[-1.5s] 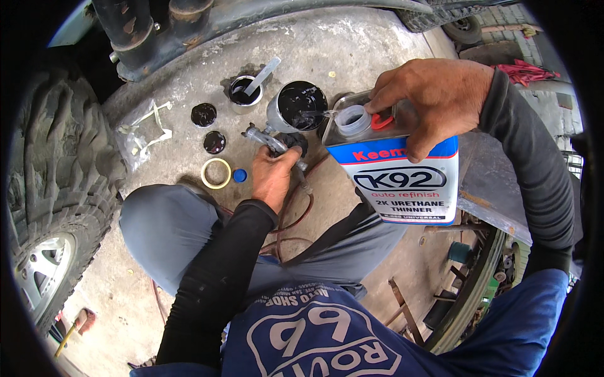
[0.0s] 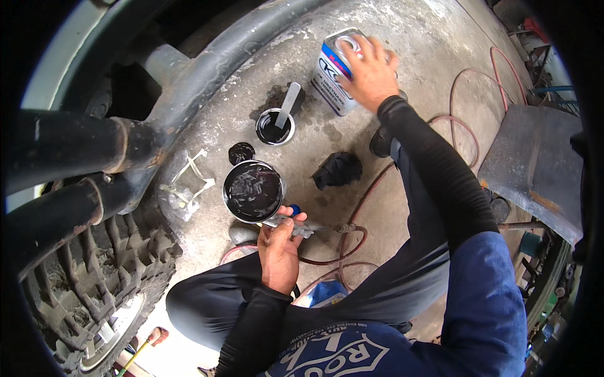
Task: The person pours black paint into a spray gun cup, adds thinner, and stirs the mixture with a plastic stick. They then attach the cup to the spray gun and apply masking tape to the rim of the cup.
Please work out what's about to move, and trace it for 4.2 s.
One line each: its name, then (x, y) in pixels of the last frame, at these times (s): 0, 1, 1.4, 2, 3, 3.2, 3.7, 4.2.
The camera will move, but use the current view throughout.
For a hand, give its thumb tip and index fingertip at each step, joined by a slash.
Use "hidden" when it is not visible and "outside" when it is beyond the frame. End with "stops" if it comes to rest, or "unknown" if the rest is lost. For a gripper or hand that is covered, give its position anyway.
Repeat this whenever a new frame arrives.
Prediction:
K92 thinner can: (340, 75) (352, 68) stops
flat plastic stirring stick: (287, 107) (316, 117) (316, 108) (450, 83) (323, 104) (335, 120) (328, 110) (310, 120)
metal spray gun with cup: (261, 205) (258, 200) (260, 196) (282, 181) (282, 186) stops
left hand: (288, 223)/(282, 209) (285, 218)/(282, 205) (287, 217)/(282, 205) (301, 206)/(298, 199) stops
right hand: (342, 79)/(347, 46) (318, 124)/(315, 119) (327, 92)/(327, 98) (539, 73)/(501, 44) (313, 109)/(313, 122) (330, 127)/(306, 115) (309, 108)/(312, 117) (300, 133)/(303, 131)

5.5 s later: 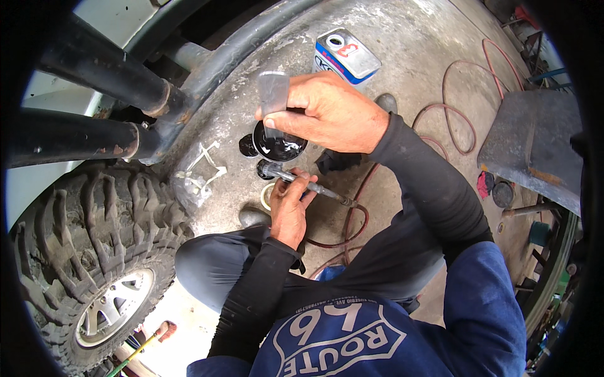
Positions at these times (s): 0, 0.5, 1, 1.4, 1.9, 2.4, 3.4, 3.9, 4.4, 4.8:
flat plastic stirring stick: (274, 106) (276, 102) (312, 68) (300, 82) (298, 91) (317, 67) (315, 72) (299, 79) (294, 89) (320, 69)
right hand: (272, 122)/(278, 115) (277, 115)/(270, 108) (307, 61)/(300, 68) (292, 90)/(294, 96) (292, 104)/(287, 101) (307, 82)/(295, 85) (303, 76)/(301, 85) (292, 96)/(292, 97) (289, 106)/(294, 100) (313, 90)/(302, 90)

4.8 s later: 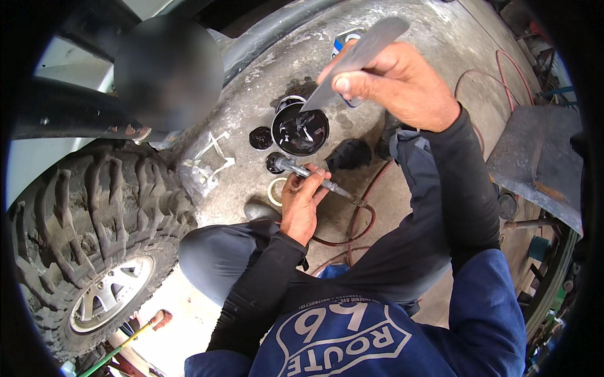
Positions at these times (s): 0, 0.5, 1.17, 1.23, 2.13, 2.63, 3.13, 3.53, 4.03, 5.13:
flat plastic stirring stick: (347, 66) (342, 66) (339, 78) (328, 88) (350, 61) (343, 65) (331, 70) (321, 81) stops
right hand: (339, 86)/(327, 85) (336, 63)/(325, 67) (327, 92)/(320, 92) (318, 100)/(313, 98) (342, 65)/(325, 68) (332, 67)/(320, 71) (320, 72)/(312, 76) (314, 97)/(308, 95) (318, 92)/(311, 90) (315, 93)/(310, 88)

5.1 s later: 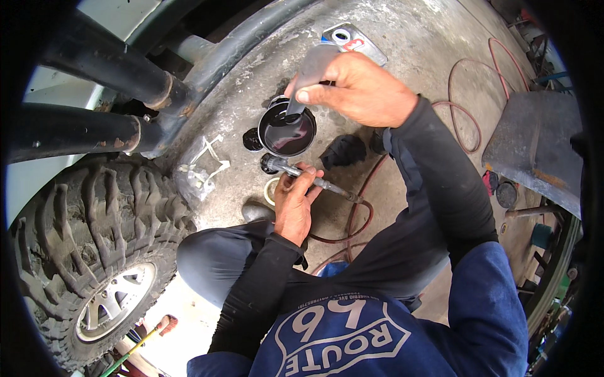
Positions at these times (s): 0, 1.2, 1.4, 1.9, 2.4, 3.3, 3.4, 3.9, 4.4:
flat plastic stirring stick: (309, 79) (314, 69) (342, 54) (394, 46) (402, 40) (355, 67) (336, 78) (333, 66) (323, 69)
right hand: (297, 92)/(294, 87) (304, 75)/(305, 80) (356, 37)/(335, 41) (471, 29)/(416, 10) (483, 25)/(432, 6) (338, 85)/(320, 82) (312, 97)/(300, 94) (330, 58)/(322, 65) (312, 69)/(313, 78)

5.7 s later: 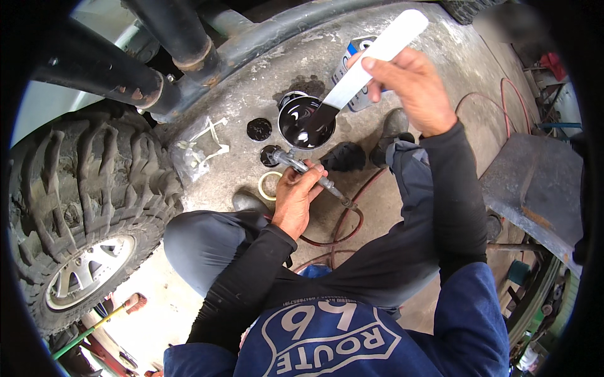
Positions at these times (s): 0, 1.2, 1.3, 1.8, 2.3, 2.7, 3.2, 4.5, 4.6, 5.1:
K92 thinner can: (357, 72) (357, 72) (357, 72) (357, 72) (361, 70) (360, 72) (378, 110) (400, 146) (400, 146) (401, 151)
flat plastic stirring stick: (363, 71) (415, 64) (411, 66) (280, 71) stops
metal spray gun with cup: (303, 143) (304, 143) (304, 143) (308, 146) (308, 151) (304, 155) (308, 148) (322, 142) stops
left hand: (316, 168)/(314, 163) (317, 169)/(314, 163) (317, 169)/(314, 163) (320, 172)/(316, 166) (319, 175)/(315, 168) (316, 177)/(312, 169) (318, 170)/(312, 167) (332, 166)/(327, 164) stops
right hand: (364, 64)/(348, 65) (454, 61)/(419, 46) (432, 63)/(405, 53) (352, 53)/(354, 37) (360, 85)/(389, 58) (367, 81)/(383, 53) (400, 112)/(390, 70) (438, 148)/(393, 99) (436, 150)/(393, 100) (435, 153)/(394, 104)

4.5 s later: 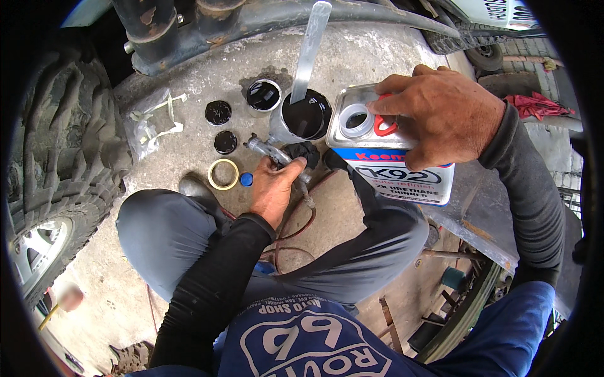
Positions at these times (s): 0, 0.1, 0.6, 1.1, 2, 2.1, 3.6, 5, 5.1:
K92 thinner can: (392, 151) (391, 151) (389, 156) (368, 122) (395, 85) stops
flat plastic stirring stick: (309, 55) (309, 55) (309, 55) (309, 55) (326, 54) (323, 55) (377, 78) (411, 79) (418, 81)
metal spray gun with cup: (294, 135) (295, 135) (297, 135) (282, 138) (278, 147) (277, 148) (279, 138) stops
left hand: (302, 160)/(294, 158) (302, 160)/(294, 158) (304, 161)/(296, 159) (290, 162)/(282, 158) (290, 172)/(286, 166) (290, 172)/(285, 166) (289, 164)/(286, 160) stops
right hand: (421, 159)/(387, 108) (420, 160)/(387, 110) (418, 162)/(386, 113) (388, 125)/(385, 82) (300, 95)/(311, 53) (295, 93)/(306, 57) (350, 75)/(342, 77) (379, 73)/(366, 71) (378, 82)/(363, 76)

